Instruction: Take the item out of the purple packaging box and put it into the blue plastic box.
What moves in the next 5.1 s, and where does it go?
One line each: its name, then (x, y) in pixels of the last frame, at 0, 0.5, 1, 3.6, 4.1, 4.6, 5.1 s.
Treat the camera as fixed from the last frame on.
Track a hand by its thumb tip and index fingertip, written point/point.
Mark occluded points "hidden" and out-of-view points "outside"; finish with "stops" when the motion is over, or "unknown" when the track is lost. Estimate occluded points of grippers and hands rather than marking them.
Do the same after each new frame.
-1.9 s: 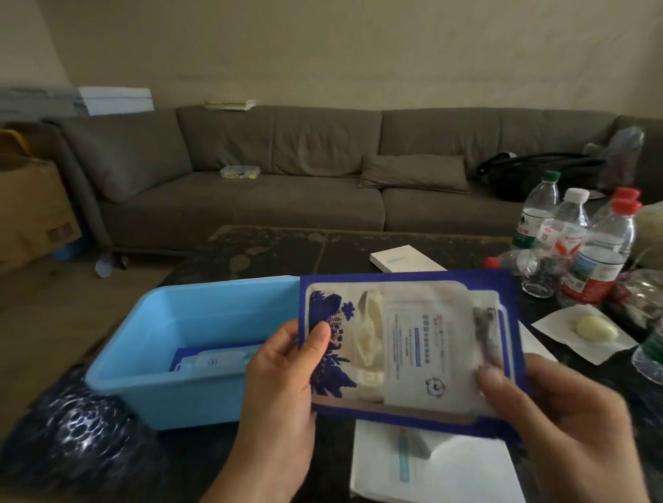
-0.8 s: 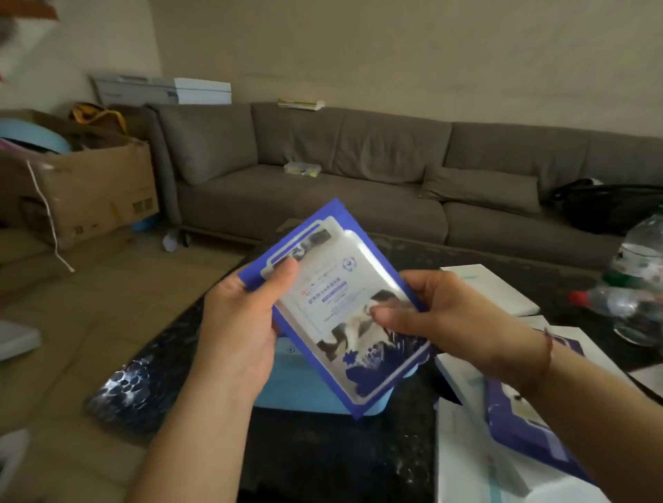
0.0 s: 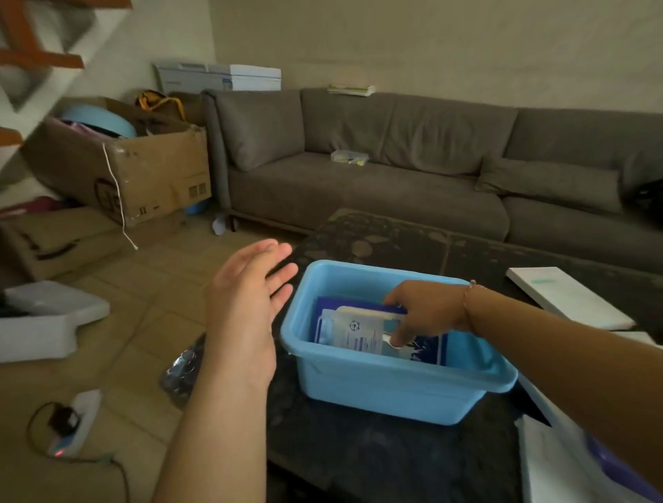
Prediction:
purple-edged face mask sachet: hidden hidden hidden (636, 437) (547, 301) (400, 326) (383, 336)
left hand: (273, 245)/(278, 237) (287, 244)/(295, 239) (569, 356)/(560, 356) (544, 317)/(539, 303) (418, 287)/(412, 273) (322, 300)/(313, 272) (324, 300)/(313, 270)
right hand: (387, 342)/(379, 323) (439, 292)/(417, 279) outside outside (637, 286)/(635, 261) (429, 300)/(430, 295) (399, 318)/(407, 312)

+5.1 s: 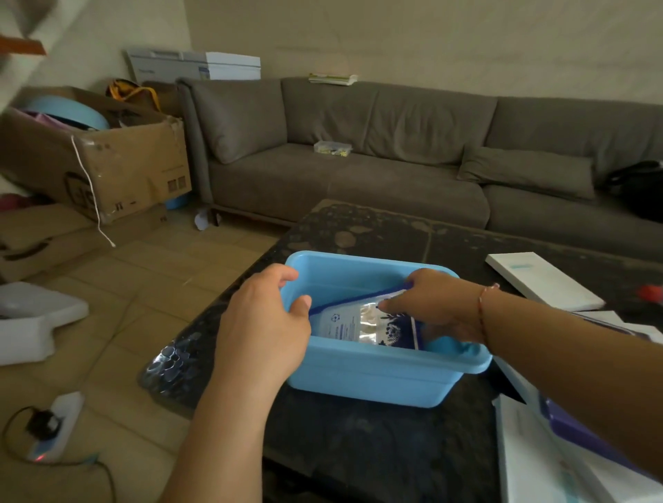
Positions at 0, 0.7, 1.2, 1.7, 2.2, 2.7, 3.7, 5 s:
purple packaging box: (585, 427) (585, 427) (585, 427) (585, 427) (661, 377) outside outside outside
left hand: (303, 290)/(292, 261) (306, 292)/(295, 263) (320, 275)/(305, 253) (648, 484)/(609, 475) (654, 460)/(661, 433) outside outside outside
right hand: (380, 307)/(387, 300) (377, 337)/(382, 333) (396, 273)/(400, 263) outside outside outside outside outside

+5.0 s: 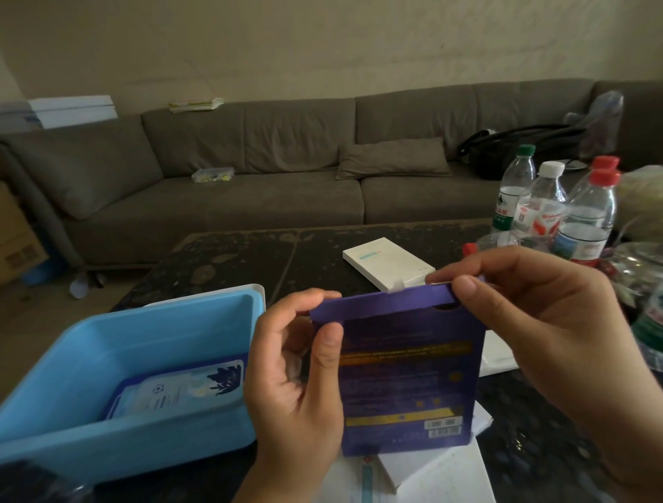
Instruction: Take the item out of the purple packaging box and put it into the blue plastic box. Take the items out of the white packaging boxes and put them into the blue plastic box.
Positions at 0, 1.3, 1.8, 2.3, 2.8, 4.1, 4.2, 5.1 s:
purple packaging box: (404, 368) (403, 394) (399, 399) (400, 398) (393, 294) (321, 311) stops
white packaging box: (420, 464) (420, 464) (420, 464) (420, 464) (420, 464) (408, 403) (405, 405) (379, 395)
left hand: (335, 315)/(325, 281) (348, 320)/(344, 323) (357, 315)/(373, 316) (401, 340)/(371, 314) (368, 365)/(331, 291) (413, 453)/(387, 375) (415, 454)/(390, 377) (367, 424)/(391, 374)
right hand: (464, 282)/(445, 274) (394, 343)/(387, 308) (404, 344)/(397, 328) (405, 361)/(396, 357) (417, 305)/(424, 271) (403, 347)/(426, 330) (405, 350)/(428, 338) (413, 352)/(417, 337)

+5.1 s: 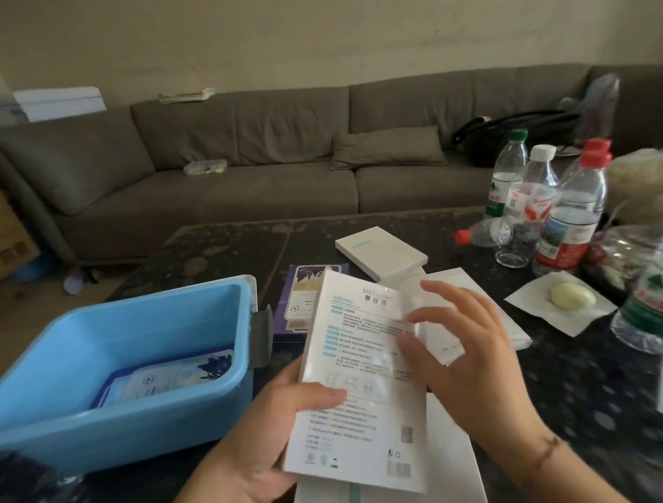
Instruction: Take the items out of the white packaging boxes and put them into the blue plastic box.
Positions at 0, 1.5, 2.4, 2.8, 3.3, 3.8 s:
white packaging box: (363, 379) (364, 434) (371, 414) (370, 390) (401, 344) (385, 347)
left hand: (351, 407)/(375, 359) (319, 461)/(359, 393) (324, 447)/(366, 384) (338, 418)/(373, 362) (370, 357)/(350, 281) (388, 403)/(402, 396)
right hand: (399, 336)/(404, 322) (415, 340)/(416, 365) (449, 344)/(436, 325) (457, 296)/(446, 291) (475, 293)/(492, 288) (441, 316)/(458, 305)

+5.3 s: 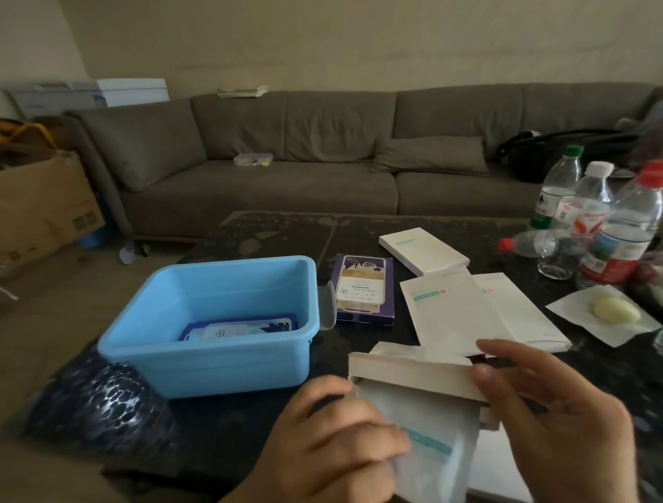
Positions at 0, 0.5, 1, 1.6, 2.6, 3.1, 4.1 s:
white packaging box: (420, 375) (400, 398) (400, 398) (400, 398) (400, 398) (400, 398) (404, 365)
white face mask sachet: (425, 441) (304, 351) (203, 275) (213, 325) (207, 332) (225, 330) (225, 330)

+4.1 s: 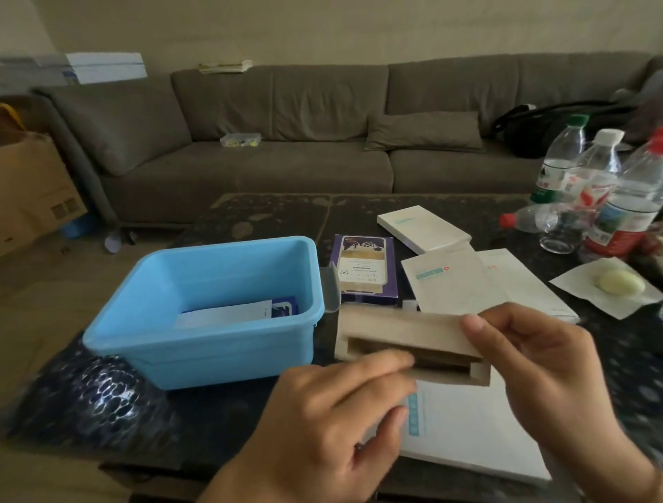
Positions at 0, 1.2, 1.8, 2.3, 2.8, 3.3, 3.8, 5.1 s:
white packaging box: (414, 345) (417, 366) (396, 377) stops
white face mask sachet: hidden (354, 417) (235, 314) (177, 263) (206, 280) (201, 314) (201, 320) (208, 320)
left hand: (401, 397)/(407, 386) (312, 386)/(305, 376) unknown
right hand: (463, 318)/(458, 338) (472, 344)/(466, 357) unknown

